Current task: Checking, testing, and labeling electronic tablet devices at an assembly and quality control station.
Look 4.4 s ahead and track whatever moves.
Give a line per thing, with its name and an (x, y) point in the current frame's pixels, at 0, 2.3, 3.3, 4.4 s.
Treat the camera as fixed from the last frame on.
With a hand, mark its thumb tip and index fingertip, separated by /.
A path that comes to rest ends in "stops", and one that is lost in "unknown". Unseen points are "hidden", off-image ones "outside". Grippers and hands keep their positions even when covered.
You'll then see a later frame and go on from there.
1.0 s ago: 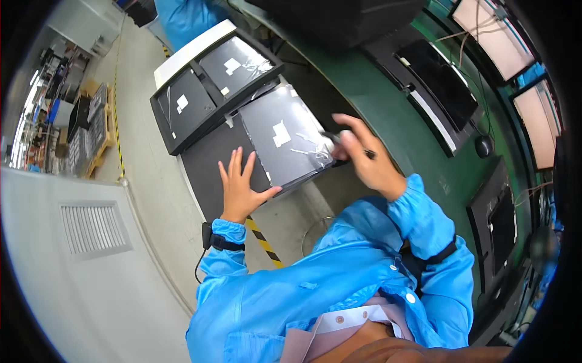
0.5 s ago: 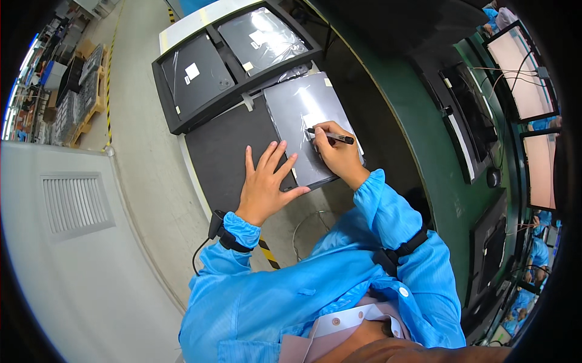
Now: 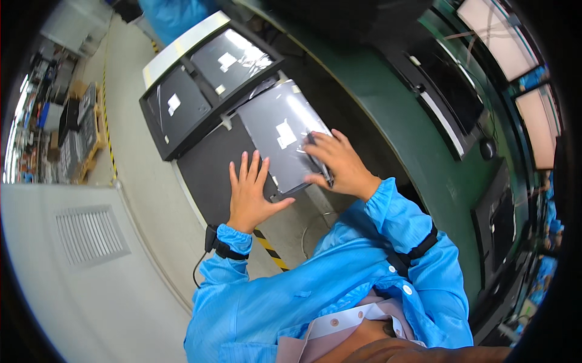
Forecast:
black pen: (320, 163) (468, 185) stops
foam tray with tablets: hidden hidden (523, 243) (528, 229)
left hand: (289, 201)/(266, 159) (482, 97)/(483, 83) outside (425, 181)/(428, 174)
right hand: (311, 175)/(306, 148) (474, 259)/(492, 258) (516, 275)/(513, 271) (526, 242)/(523, 238)

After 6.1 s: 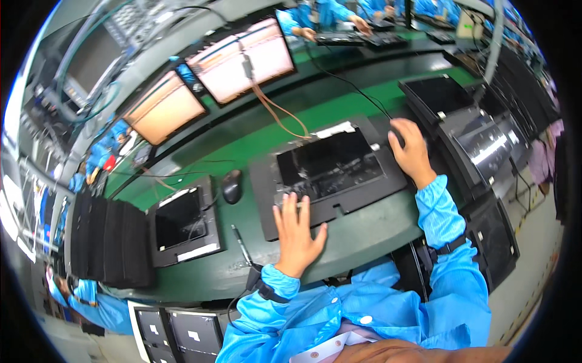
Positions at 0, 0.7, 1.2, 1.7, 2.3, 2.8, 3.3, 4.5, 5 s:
black tablet in protective film: (328, 165) (328, 165) (328, 165) (328, 165) (328, 165) (328, 165) (328, 165) (183, 352) outside
black computer mouse: (398, 136) (414, 139) (418, 141) (412, 136) (417, 137) (419, 138) (416, 140) hidden (413, 138)
left hand: (321, 225)/(305, 197) (322, 226)/(290, 200) (321, 225)/(289, 199) (312, 228)/(280, 200) (308, 226)/(280, 199) (320, 227)/(291, 200) (319, 224)/(285, 198) outside/(183, 358) outside
right hand: (392, 136)/(394, 123) (413, 147)/(415, 129) (415, 147)/(415, 131) (409, 146)/(418, 123) (409, 145)/(419, 124) (419, 145)/(425, 125) (384, 157)/(377, 144) (394, 134)/(392, 116) (408, 142)/(415, 123)

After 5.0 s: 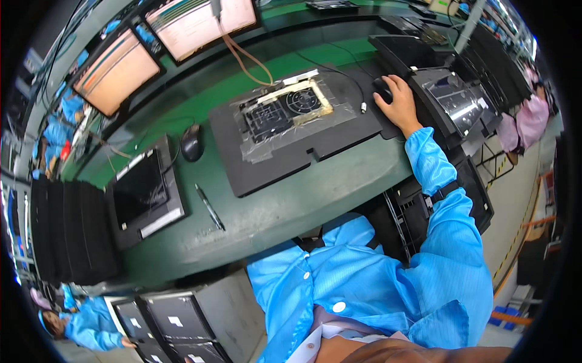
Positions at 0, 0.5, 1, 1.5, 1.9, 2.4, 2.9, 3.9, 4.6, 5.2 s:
black tablet in protective film: (409, 52) (409, 52) (407, 51) (403, 32) (277, 181) (223, 191) (225, 188) (296, 113) (290, 111) (290, 111)
black cable with white plug: (364, 107) (364, 107) (364, 107) (364, 107) (362, 109) (322, 146) (276, 168) (345, 94) stops
left hand: (185, 354)/(182, 358) (278, 244)/(274, 231) (319, 216)/(319, 202) (287, 154)/(321, 154) (258, 206)/(266, 187) (205, 225)/(210, 208) (213, 218)/(218, 208) (291, 161)/(257, 128) (203, 181)/(177, 161) (139, 204)/(141, 196)
right hand: (377, 95)/(384, 78) (372, 84)/(380, 68) (393, 53)/(405, 48) (424, 55)/(428, 48) (365, 107)/(376, 91) (334, 132)/(319, 135) (286, 168)/(272, 159) (338, 95)/(335, 105) (245, 139)/(240, 129) (161, 171)/(162, 156)

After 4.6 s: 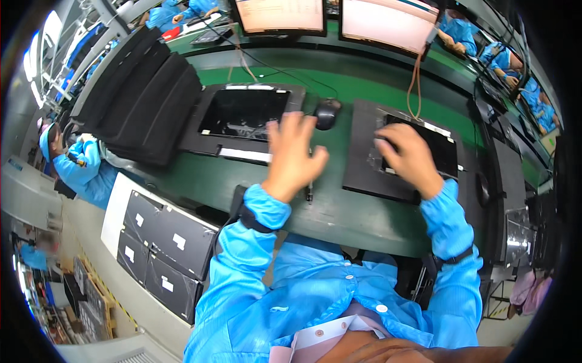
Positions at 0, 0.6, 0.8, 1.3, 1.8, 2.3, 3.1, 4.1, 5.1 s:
black tablet in protective film: (242, 113) (246, 112) (221, 146) (178, 263) (172, 273) stops
black tablet in protective film: (518, 236) (518, 236) (518, 236) (518, 236) (518, 236) (518, 236) (520, 234) (227, 182) (228, 162)
black test cable: hidden hidden hidden hidden (300, 123) (300, 123) (300, 123) (300, 123) (270, 147)
left hand: (319, 149)/(310, 117) (240, 124)/(245, 118) (239, 154)/(236, 146) (176, 264)/(178, 258) (168, 280)/(183, 270) (214, 245)/(221, 240) (291, 218)/(303, 218) (220, 208)/(221, 190) (222, 184)/(224, 171)
right hand: (382, 145)/(382, 134) (289, 113)/(296, 102) (303, 120)/(310, 97) (337, 128)/(348, 99) (306, 111)/(321, 96) (293, 107)/(311, 96) (499, 229)/(518, 231) (319, 128)/(314, 119) (280, 153)/(279, 143)

